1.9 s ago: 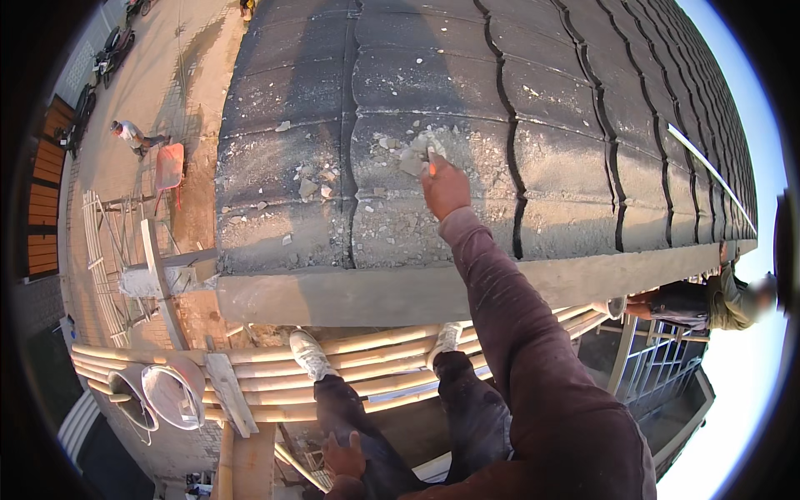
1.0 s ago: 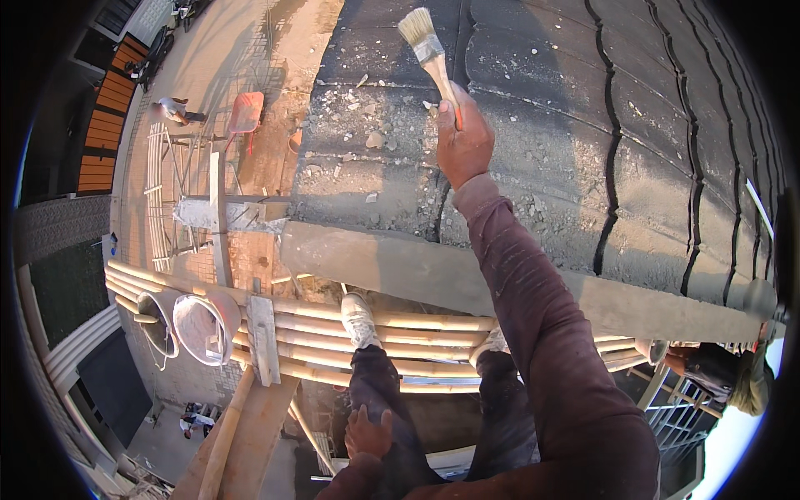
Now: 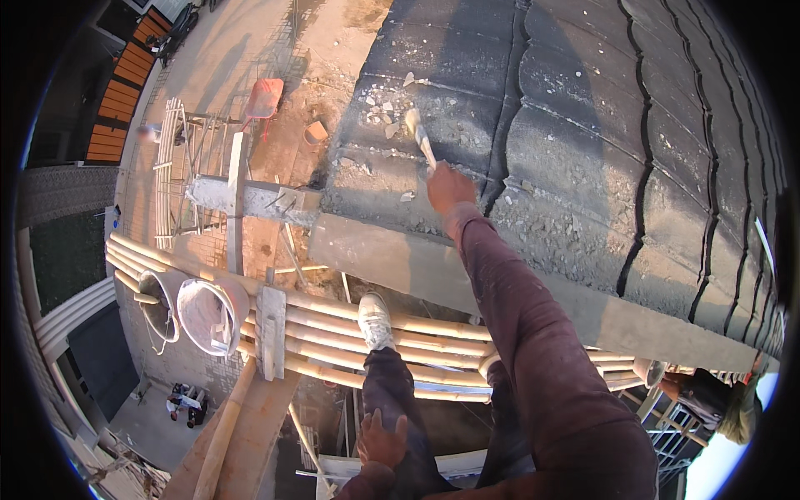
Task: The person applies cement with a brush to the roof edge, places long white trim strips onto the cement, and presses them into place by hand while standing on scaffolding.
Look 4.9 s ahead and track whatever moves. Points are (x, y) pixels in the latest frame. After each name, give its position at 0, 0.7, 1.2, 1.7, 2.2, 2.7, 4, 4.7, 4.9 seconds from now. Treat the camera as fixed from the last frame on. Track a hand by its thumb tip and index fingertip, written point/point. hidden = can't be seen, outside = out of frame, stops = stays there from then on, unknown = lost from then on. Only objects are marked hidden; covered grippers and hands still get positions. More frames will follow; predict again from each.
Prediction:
wooden-handled paintbrush: (424, 141) (374, 173) (390, 179) (577, 253) (500, 248) (531, 210) (349, 190) (352, 184) (355, 184)
right hand: (436, 159)/(444, 164) (410, 195)/(420, 188) (419, 208)/(425, 201) (570, 270)/(577, 267) (499, 262)/(501, 259) (546, 219)/(549, 221) (357, 191)/(365, 188) (361, 180)/(360, 173) (365, 177)/(368, 179)

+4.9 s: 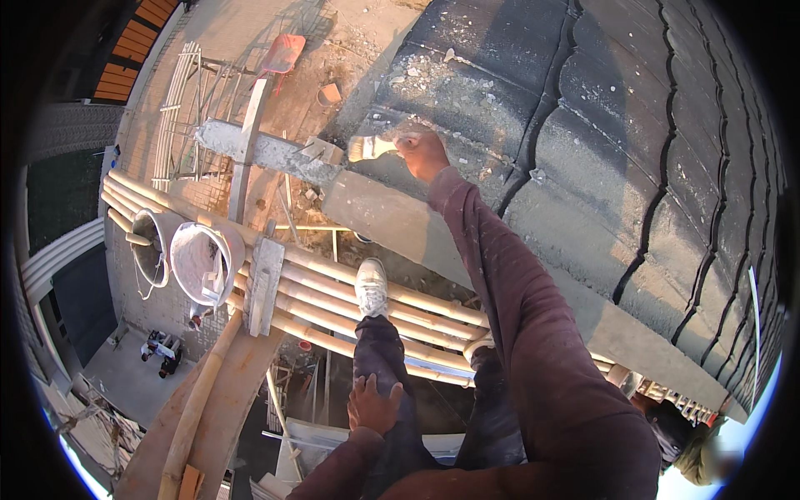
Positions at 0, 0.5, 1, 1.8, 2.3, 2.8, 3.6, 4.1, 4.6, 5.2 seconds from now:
wooden-handled paintbrush: (381, 146) (407, 122) (396, 158) (505, 189) (472, 198) (379, 142) (476, 194) (538, 274) (618, 276) (552, 229)
left hand: (399, 389)/(371, 377) (400, 389)/(372, 376) (400, 389)/(372, 378) (397, 390)/(370, 377) (400, 388)/(371, 375) (396, 389)/(370, 376) (396, 385)/(370, 373) (539, 307)/(540, 313) (604, 275)/(595, 263) (546, 228)/(532, 217)
right hand: (394, 142)/(394, 144) (414, 136)/(414, 133) (408, 146)/(408, 143) (493, 156)/(494, 156) (463, 155)/(467, 160) (390, 133)/(394, 138) (490, 211)/(493, 199) (535, 336)/(555, 306) (511, 439)/(529, 419) (509, 442)/(520, 429)

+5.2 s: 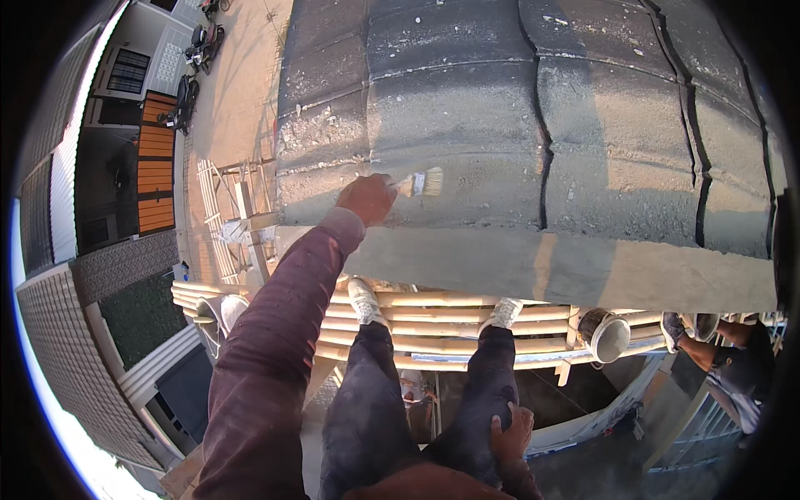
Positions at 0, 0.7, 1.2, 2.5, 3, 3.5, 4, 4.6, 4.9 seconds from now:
wooden-handled paintbrush: (410, 185) (260, 148) (274, 127) (550, 104) (586, 91) (605, 176) (531, 181) (594, 217) (707, 226)
left hand: (390, 190)/(384, 187) (265, 150)/(265, 151) (274, 139)/(272, 136) (538, 113)/(520, 109) (578, 123)/(557, 111) (606, 182)/(601, 168) (524, 193)/(512, 184) (584, 248)/(600, 253) (431, 240)/(407, 246)
right hand: (496, 420)/(512, 404) (472, 411)/(493, 400) (468, 419)/(484, 410) (501, 410)/(513, 404) (501, 408)/(513, 403) (503, 405)/(513, 401) (514, 404)/(525, 397) (599, 270)/(610, 240) (698, 232)/(702, 225)

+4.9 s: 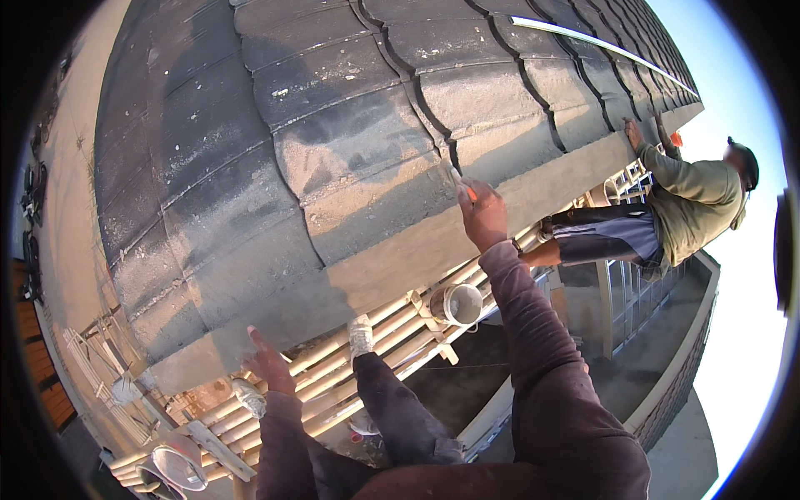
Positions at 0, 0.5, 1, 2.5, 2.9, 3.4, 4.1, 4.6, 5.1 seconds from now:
wooden-handled paintbrush: (460, 182) (434, 193) (443, 171) (399, 179) (387, 167) (376, 144) (254, 188) (215, 209) (205, 218)
left hand: (255, 324)/(246, 338) (229, 323)/(226, 355) (230, 325)/(225, 354) (234, 324)/(227, 354) (232, 325)/(226, 355) (235, 325)/(228, 355) (239, 323)/(230, 353) (244, 320)/(233, 351) unknown
right hand: (452, 193)/(456, 184) (449, 187)/(450, 187) (424, 182)/(429, 180) (398, 199)/(404, 189) (400, 172)/(392, 178) (362, 154)/(368, 154) (238, 218)/(245, 204) (235, 228)/(239, 217) (227, 227)/(237, 218)

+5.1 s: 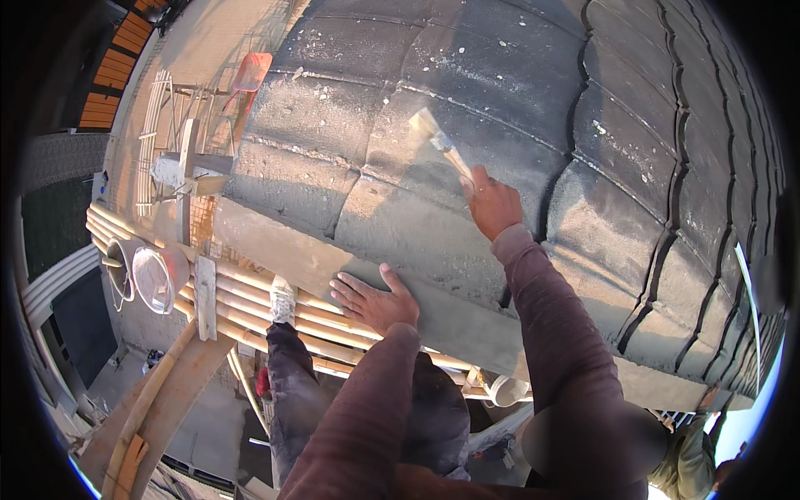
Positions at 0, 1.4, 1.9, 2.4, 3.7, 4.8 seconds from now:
wooden-handled paintbrush: (446, 147) (395, 224) (471, 240) (368, 227) (289, 195) (284, 165)
right hand: (462, 182)/(476, 183) (422, 242)/(434, 236) (505, 259)/(509, 252) (391, 224)/(391, 223) (289, 187)/(288, 185) (266, 150)/(270, 147)

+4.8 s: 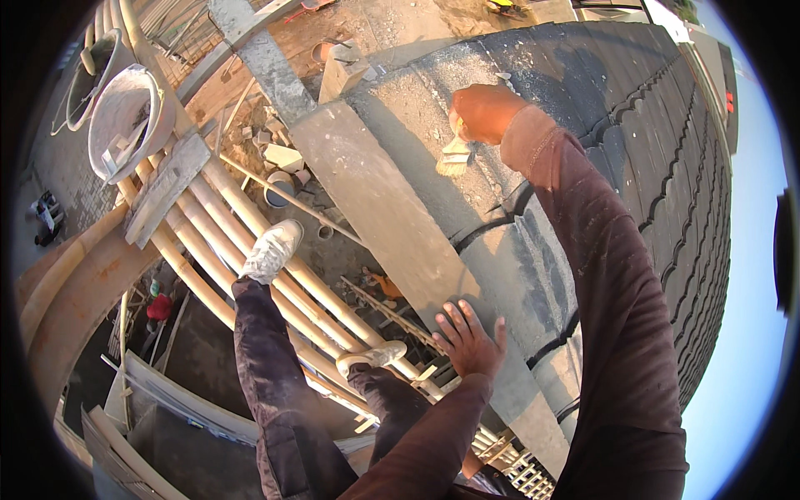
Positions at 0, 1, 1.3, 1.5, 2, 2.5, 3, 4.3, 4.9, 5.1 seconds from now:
wooden-handled paintbrush: (459, 147) (465, 127) (427, 68) (536, 138) (516, 152) (546, 146) (511, 69) (571, 423) (580, 406) (590, 442)
right hand: (459, 118)/(457, 116) (464, 103)/(480, 109) (450, 66)/(446, 75) (520, 121)/(528, 127) (505, 128)/(505, 127) (545, 106)/(544, 106) (512, 66)/(513, 70) (581, 418)/(576, 422) (582, 411)/(578, 411) (591, 440)/(588, 441)

